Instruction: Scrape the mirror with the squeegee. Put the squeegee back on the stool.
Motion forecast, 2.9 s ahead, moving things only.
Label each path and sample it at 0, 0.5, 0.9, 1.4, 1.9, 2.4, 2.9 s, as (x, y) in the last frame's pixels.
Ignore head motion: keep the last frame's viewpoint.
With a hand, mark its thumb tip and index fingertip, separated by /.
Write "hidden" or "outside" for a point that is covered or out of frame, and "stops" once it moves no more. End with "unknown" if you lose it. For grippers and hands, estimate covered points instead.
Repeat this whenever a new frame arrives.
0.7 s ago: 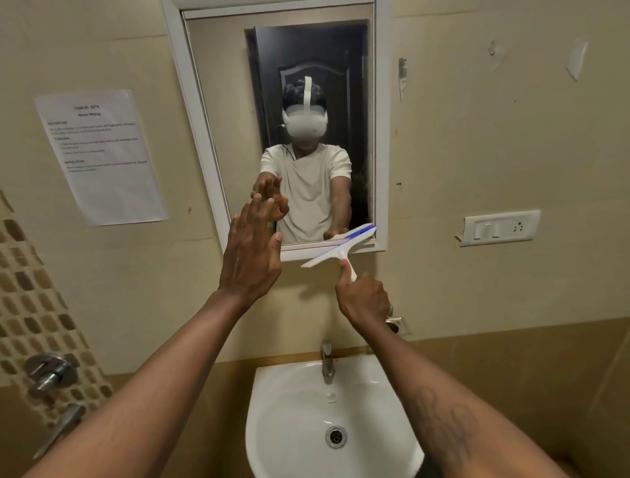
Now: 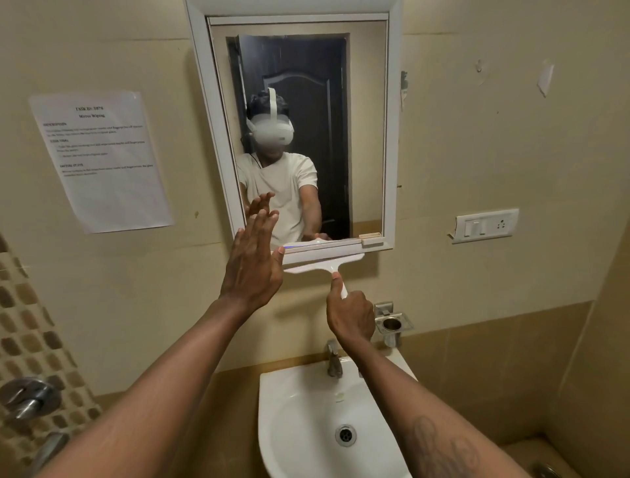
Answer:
white squeegee with blue blade: (332, 267) (342, 301) (389, 337) (476, 348) (490, 398) (456, 430) (456, 436)
left hand: (279, 252)/(274, 217) (291, 308)/(286, 276) (349, 348)/(345, 316) (464, 375)/(447, 340) (493, 429)/(475, 401) (454, 461)/(439, 438) (455, 461)/(438, 439)
right hand: (338, 274)/(340, 305) (347, 308)/(352, 337) (394, 348)/(399, 360) (488, 368)/(486, 377) (499, 414)/(498, 422) (462, 445)/(463, 457) (457, 448)/(462, 460)

